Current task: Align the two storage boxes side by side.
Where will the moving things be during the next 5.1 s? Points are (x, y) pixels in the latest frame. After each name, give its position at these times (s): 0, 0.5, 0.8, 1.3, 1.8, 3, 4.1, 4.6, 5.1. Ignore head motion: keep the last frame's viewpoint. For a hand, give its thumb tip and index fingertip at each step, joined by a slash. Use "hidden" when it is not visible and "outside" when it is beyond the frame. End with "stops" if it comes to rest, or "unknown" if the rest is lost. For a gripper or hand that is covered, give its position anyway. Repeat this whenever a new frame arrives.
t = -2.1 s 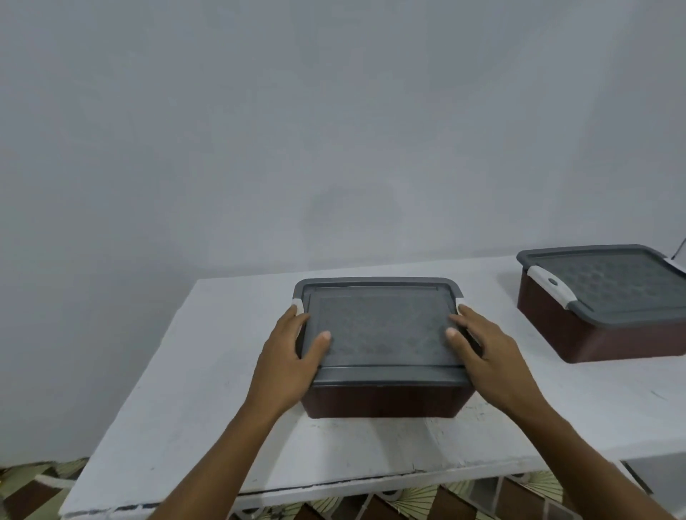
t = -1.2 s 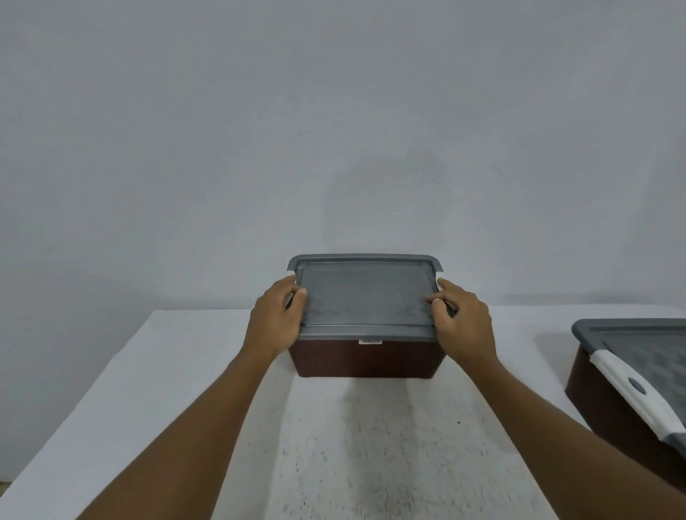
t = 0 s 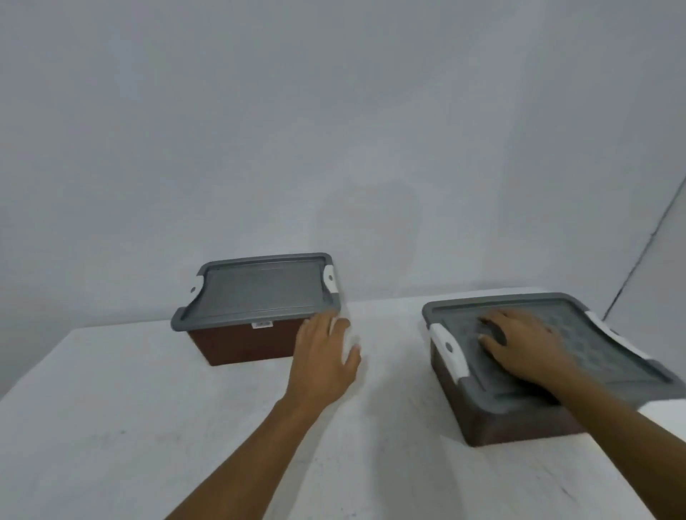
brown storage box of snack packs: (536, 383) (528, 393) (470, 408) (455, 413) (450, 407) stops
gray plastic box lid: (541, 348) (530, 351) (473, 370) (458, 375) (451, 286) (386, 278) (389, 276) (402, 268) (404, 274)
left hand: (358, 345)/(349, 326) (469, 358)/(438, 332) (404, 374)/(393, 347) (360, 375)/(373, 358) (361, 305)/(362, 301) (316, 303)/(315, 287) (321, 297)/(322, 280) (336, 287)/(336, 272) (336, 294)/(338, 279)
right hand: (479, 333)/(479, 313) (540, 354)/(534, 331) (542, 348)/(533, 337) (561, 357)/(534, 351) (584, 241)/(532, 263) (431, 418)/(410, 403) (454, 382)/(444, 363) (451, 384)/(438, 395) (464, 401)/(451, 414)

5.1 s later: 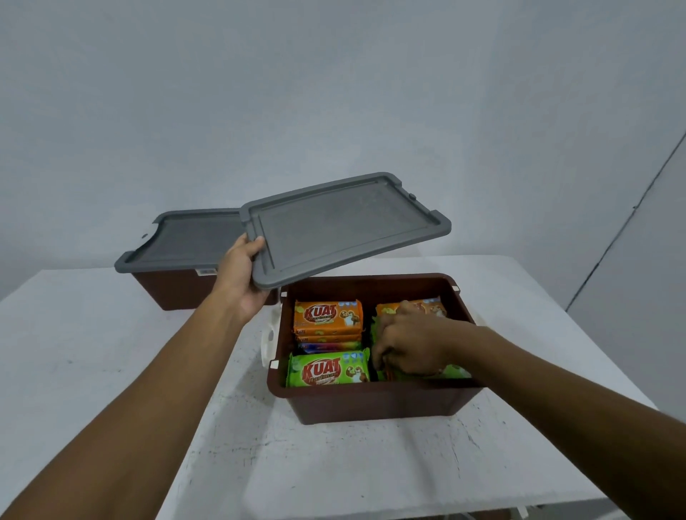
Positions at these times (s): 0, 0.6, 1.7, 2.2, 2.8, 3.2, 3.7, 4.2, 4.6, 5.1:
gray plastic box lid: (340, 226) (356, 251) (380, 325) stops
left hand: (264, 241)/(271, 228) (277, 252)/(277, 231) (293, 311)/(280, 267) (295, 317)/(260, 296) (306, 314)/(302, 306) (280, 315)/(290, 315) (283, 312)/(284, 305) (286, 289)/(292, 289) (293, 288)/(297, 274) (323, 319)/(307, 291)
right hand: (383, 352)/(372, 364) (416, 340)/(396, 347) (463, 308)/(464, 291) (460, 306)/(461, 292) (463, 306)/(464, 288) (461, 307)/(475, 328) (465, 298)/(462, 310) (458, 300)/(464, 305) (455, 294)/(444, 271) (425, 323)/(434, 294)

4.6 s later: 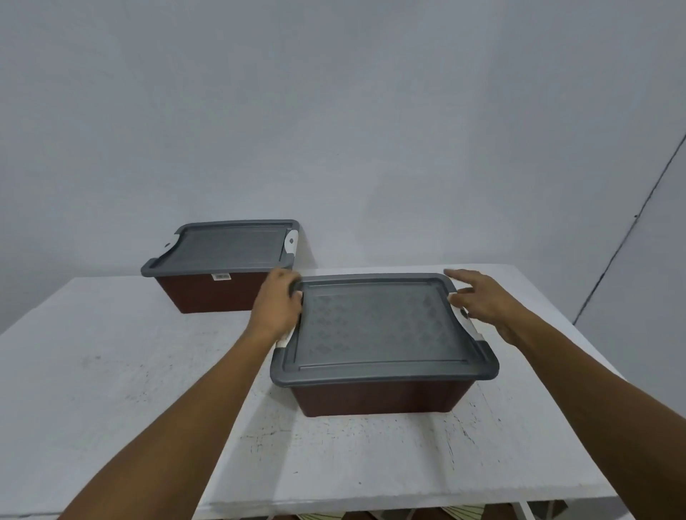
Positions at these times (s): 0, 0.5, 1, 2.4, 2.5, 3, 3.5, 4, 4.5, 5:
brown storage box with gray lid and label: (225, 266) (225, 266) (225, 266) (225, 266) (225, 266) (192, 253) (184, 252) stops
brown storage box of snack packs: (378, 362) (380, 364) (378, 348) (335, 261) (334, 261) (333, 260) (322, 258) (316, 257) (321, 258) (323, 258)
gray plastic box lid: (378, 325) (379, 325) (377, 314) (335, 241) (335, 241) (336, 240) (330, 240) stops
left hand: (299, 289)/(302, 277) (325, 316)/(311, 292) (329, 314)/(320, 298) (298, 238)/(288, 249) (301, 239)/(293, 240) (268, 252)/(268, 238) (261, 255)/(261, 235) stops
right hand: (449, 295)/(440, 274) (419, 321)/(430, 296) (434, 308)/(433, 308) (373, 241)/(377, 242) (378, 240)/(378, 242) (295, 250)/(294, 242) (289, 249)/(283, 235) stops

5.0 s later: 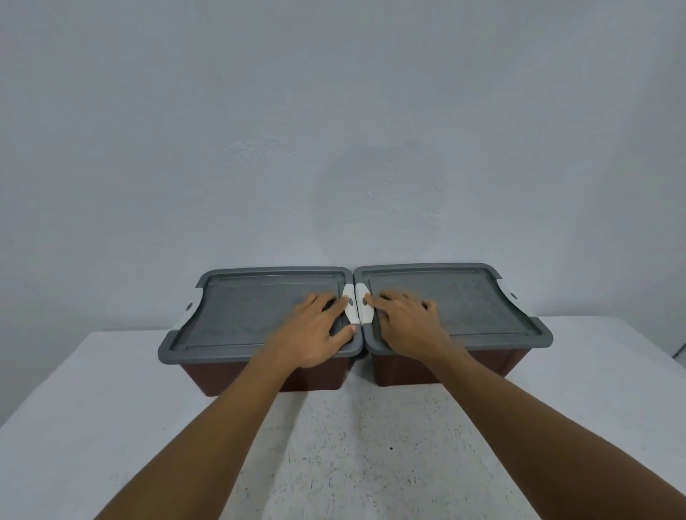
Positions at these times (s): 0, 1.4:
left hand: (354, 324)/(346, 292) (195, 308)/(199, 303)
right hand: (381, 310)/(367, 294) (511, 298)/(498, 286)

